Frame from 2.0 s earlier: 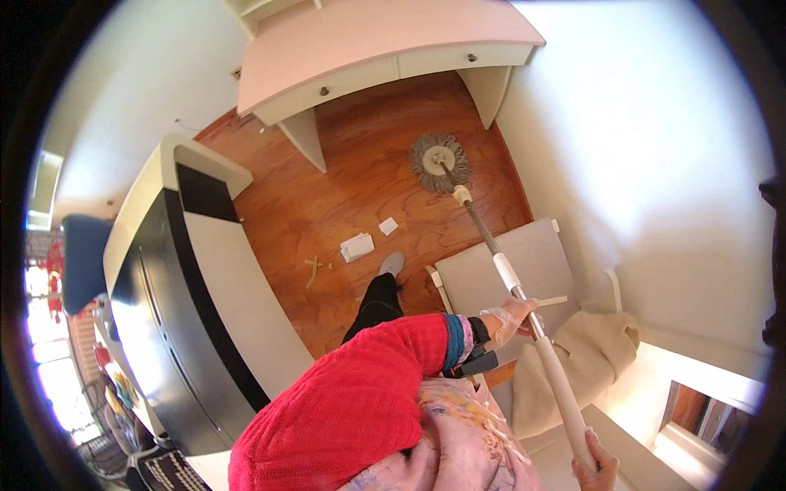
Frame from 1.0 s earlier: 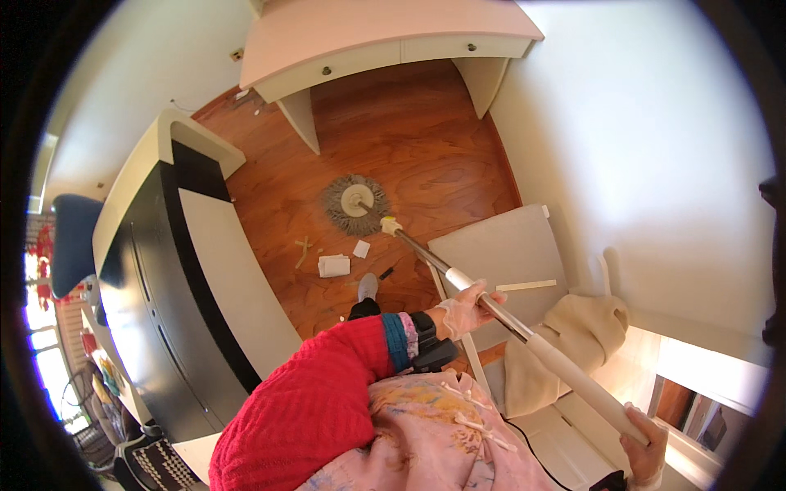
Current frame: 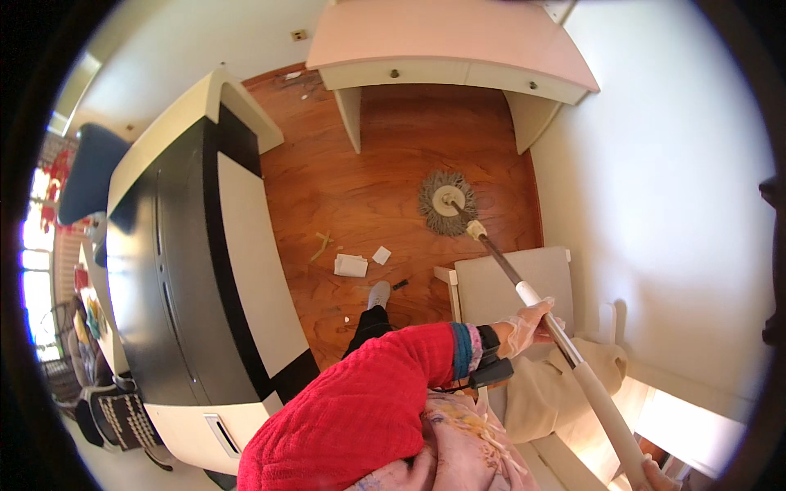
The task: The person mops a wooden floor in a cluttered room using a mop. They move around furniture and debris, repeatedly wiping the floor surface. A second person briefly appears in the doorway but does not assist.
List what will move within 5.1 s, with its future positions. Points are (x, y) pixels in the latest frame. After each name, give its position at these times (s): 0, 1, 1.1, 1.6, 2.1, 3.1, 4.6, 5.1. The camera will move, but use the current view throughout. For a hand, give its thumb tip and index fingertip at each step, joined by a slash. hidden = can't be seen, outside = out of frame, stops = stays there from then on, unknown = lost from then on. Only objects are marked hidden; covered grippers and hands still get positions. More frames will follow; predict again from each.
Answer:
spin mop with grey string head: (476, 230) (329, 171) (310, 157) (264, 139) (250, 108) (252, 26) (234, 1) outside
left hand: (551, 297)/(553, 315) (450, 221)/(453, 231) (428, 202)/(432, 213) (361, 145)/(365, 156) (326, 119)/(343, 127) (302, 64)/(312, 67) (246, 79)/(248, 82) (245, 98)/(244, 104)
right hand: (645, 481)/(650, 461) (654, 395)/(648, 374) (622, 394)/(623, 353) (535, 163)/(548, 142) outside outside outside outside

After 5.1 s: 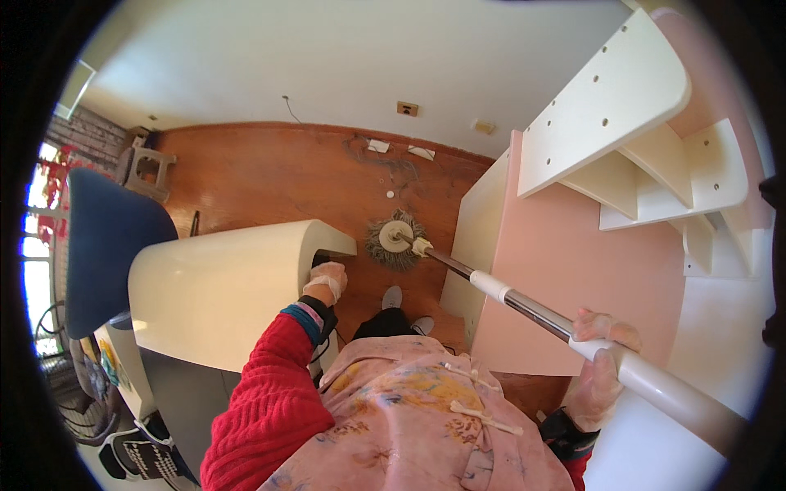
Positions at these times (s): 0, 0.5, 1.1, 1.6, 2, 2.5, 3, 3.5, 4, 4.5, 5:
spin mop with grey string head: (422, 248) (435, 219) (403, 143) (385, 109) (406, 91) (408, 82) (386, 83) (404, 68) (425, 47) (412, 22) (431, 26)
left hand: (341, 275)/(337, 276) (333, 263)/(331, 264) (334, 248)/(334, 250) (335, 228)/(335, 232) (322, 227)/(322, 228) (313, 238)/(316, 235) (314, 222)/(316, 223) (324, 186)/(327, 191) (313, 166)/(316, 173) (317, 131)/(318, 135) (331, 96)/(332, 101)
right hand: (602, 353)/(609, 328) (625, 330)/(631, 334) (635, 233)/(631, 247) (578, 125)/(591, 122) (641, 89)/(631, 100) (592, 73)/(592, 77) (565, 44)/(561, 45) (594, 53)/(586, 56) (549, 12)/(552, 18) outside/(533, 7) (538, 35)/(549, 50)

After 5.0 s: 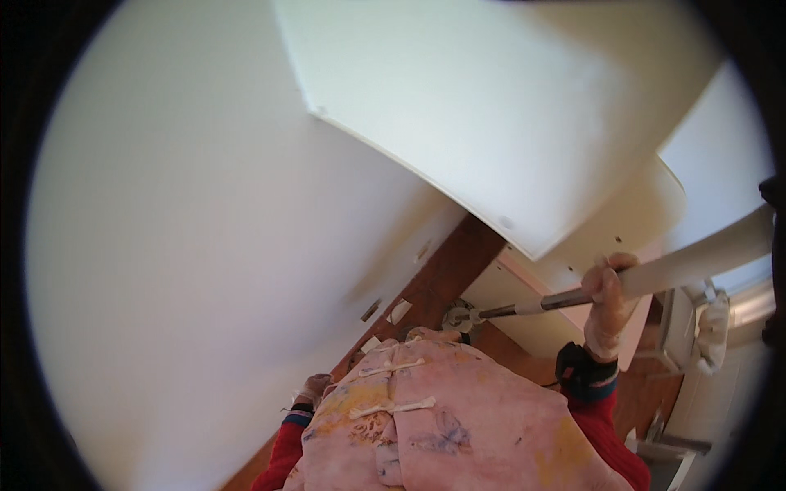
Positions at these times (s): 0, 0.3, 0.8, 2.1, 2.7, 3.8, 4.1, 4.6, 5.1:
spin mop with grey string head: (476, 315) (491, 307) (500, 307) (487, 336) (464, 373) (467, 422) (470, 432) (464, 416) (462, 404)
tangled grey cable: (402, 335) (402, 335) (402, 335) (402, 335) (402, 335) (402, 335) (402, 335) (392, 338) (377, 338)
left hand: (330, 378)/(332, 377) (342, 342)/(346, 343) (341, 330)/(346, 331) (480, 380)/(485, 397) (461, 418)/(459, 428) (404, 346)/(391, 330) (407, 343)/(396, 324) (394, 333)/(389, 330) (377, 337)/(372, 336)
right hand: (609, 269)/(608, 262) (605, 288)/(600, 286) (612, 361)/(603, 367) (499, 455)/(502, 452) (431, 471)/(448, 467) (416, 481)/(415, 485) (418, 479)/(417, 485) (417, 474)/(417, 480) (414, 489)/outside

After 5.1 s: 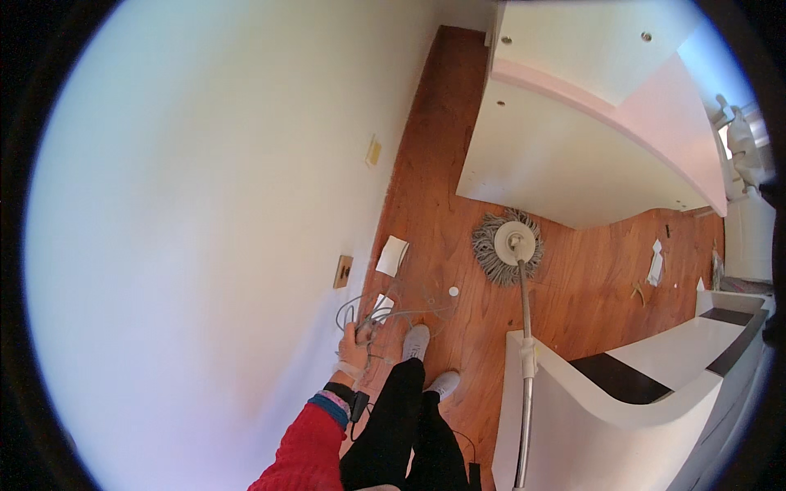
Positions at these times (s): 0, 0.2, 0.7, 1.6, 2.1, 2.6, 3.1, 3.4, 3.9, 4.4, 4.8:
spin mop with grey string head: (529, 358) (523, 360) (467, 308) (447, 121) (441, 102) (438, 50) (443, 48) (449, 56) (463, 149) (456, 269) (457, 229)
tangled grey cable: (372, 317) (371, 329) (360, 357) (370, 364) (369, 354) (366, 356) (368, 357) (365, 354) (361, 379) (371, 417) (361, 392)
left hand: (366, 329)/(360, 328) (363, 344)/(360, 345) (348, 377)/(345, 375) (355, 382)/(352, 378) (355, 377)/(353, 377) (351, 378)/(349, 377) (351, 373)/(351, 375) (350, 369)/(347, 370) (348, 396)/(345, 391) (359, 422)/(355, 416) (353, 407)/(350, 399)
right hand: outside outside (495, 486)/(498, 481) (470, 255)/(472, 248) (455, 273)/(470, 249) (451, 142)/(459, 136) (442, 161)/(458, 156) (454, 196)/(468, 189) (477, 360)/(490, 333) (476, 490)/(488, 462) (492, 460)/(503, 430)

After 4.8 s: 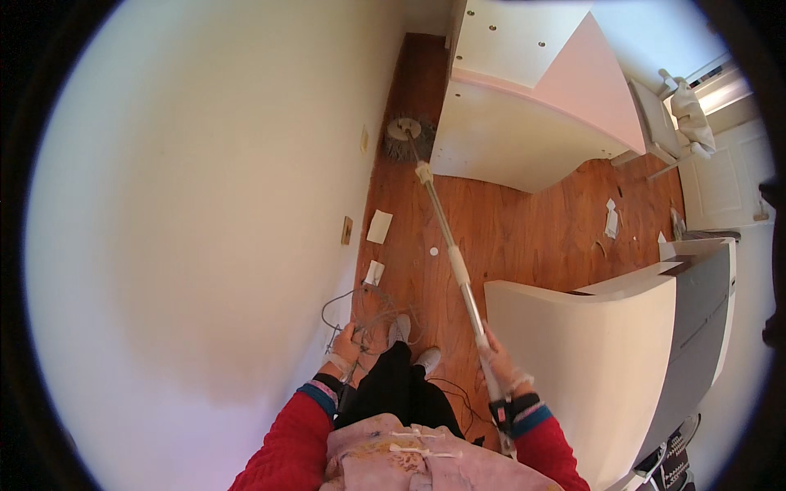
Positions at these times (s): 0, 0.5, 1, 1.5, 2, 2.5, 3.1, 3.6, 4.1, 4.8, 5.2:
spin mop with grey string head: (425, 173) (425, 192) (432, 289) (434, 310) (438, 303) (479, 295) (518, 284) (517, 286) (529, 269) (557, 264) (444, 291)
tangled grey cable: (366, 323) (365, 330) (363, 348) (362, 359) (362, 353) (366, 348) (357, 345) (358, 346) (356, 339) (347, 345) (339, 354)
larger white paper piece: (379, 227) (379, 227) (379, 249) (374, 281) stops
small white round cap: (434, 252) (434, 252) (434, 252) (434, 252) (434, 252) (460, 253) (498, 256) hidden hidden (565, 261) (554, 265)
left hand: (361, 332)/(357, 327) (352, 334)/(348, 333) (347, 354)/(346, 356) (348, 366)/(346, 366) (346, 358)/(346, 359) (357, 354)/(353, 354) (347, 351)/(344, 351) (348, 351)/(345, 354) (345, 345)/(344, 347) (337, 352)/(335, 351) (326, 360)/(327, 360)
right hand: (483, 349)/(486, 325) (483, 368)/(486, 345) (503, 455)/(505, 434) (516, 473)/(516, 448) (517, 420)/(523, 395) (586, 393)/(588, 365) (624, 370)/(627, 339) (597, 338)/(604, 319) (624, 302)/(624, 290) (656, 301)/(658, 290) (592, 337)/(579, 306)

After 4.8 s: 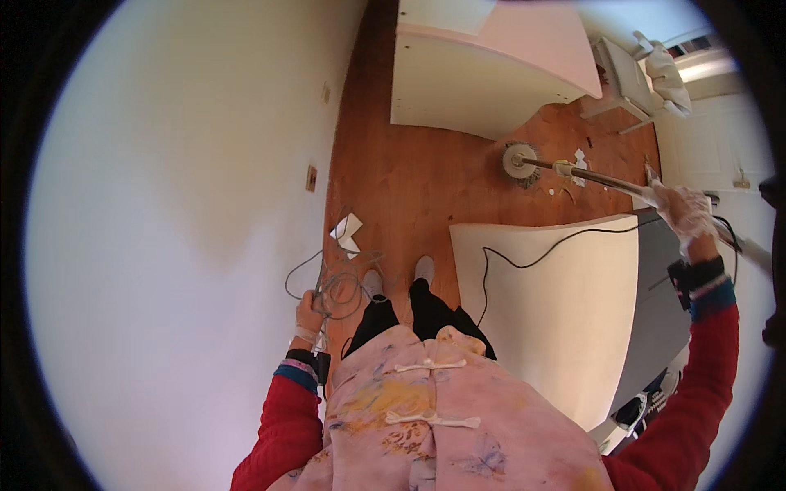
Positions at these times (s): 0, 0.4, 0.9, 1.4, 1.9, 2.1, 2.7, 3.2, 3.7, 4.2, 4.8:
spin mop with grey string head: (564, 169) (453, 196) (376, 236) (426, 206) (473, 201) (489, 199) (542, 196) (464, 218) (462, 221) (521, 216) (431, 209)
tangled grey cable: (332, 287) (322, 300) (327, 299) (323, 297) (317, 295) (318, 293) (319, 296) (319, 294) (318, 296) (319, 296) (312, 291)
small white round cap: (551, 191) (542, 194) (535, 196) stops
left hand: (321, 297)/(318, 297) (308, 309)/(309, 309) (311, 310)/(313, 310) (307, 307)/(309, 309) (305, 305)/(307, 307) (304, 300)/(306, 302) (305, 303)/(306, 305) (304, 302)/(307, 302) (305, 303)/(306, 305) (308, 305)/(309, 304) (301, 301)/(300, 299)
right hand: (664, 199)/(663, 191) (618, 226)/(602, 195) (492, 229)/(478, 211) (533, 220)/(534, 208) (561, 233)/(565, 223) (566, 229)/(576, 227) (597, 222)/(607, 224) (578, 255)/(577, 239) (566, 246)/(568, 232) (594, 231)/(605, 233) (551, 265)/(555, 246)

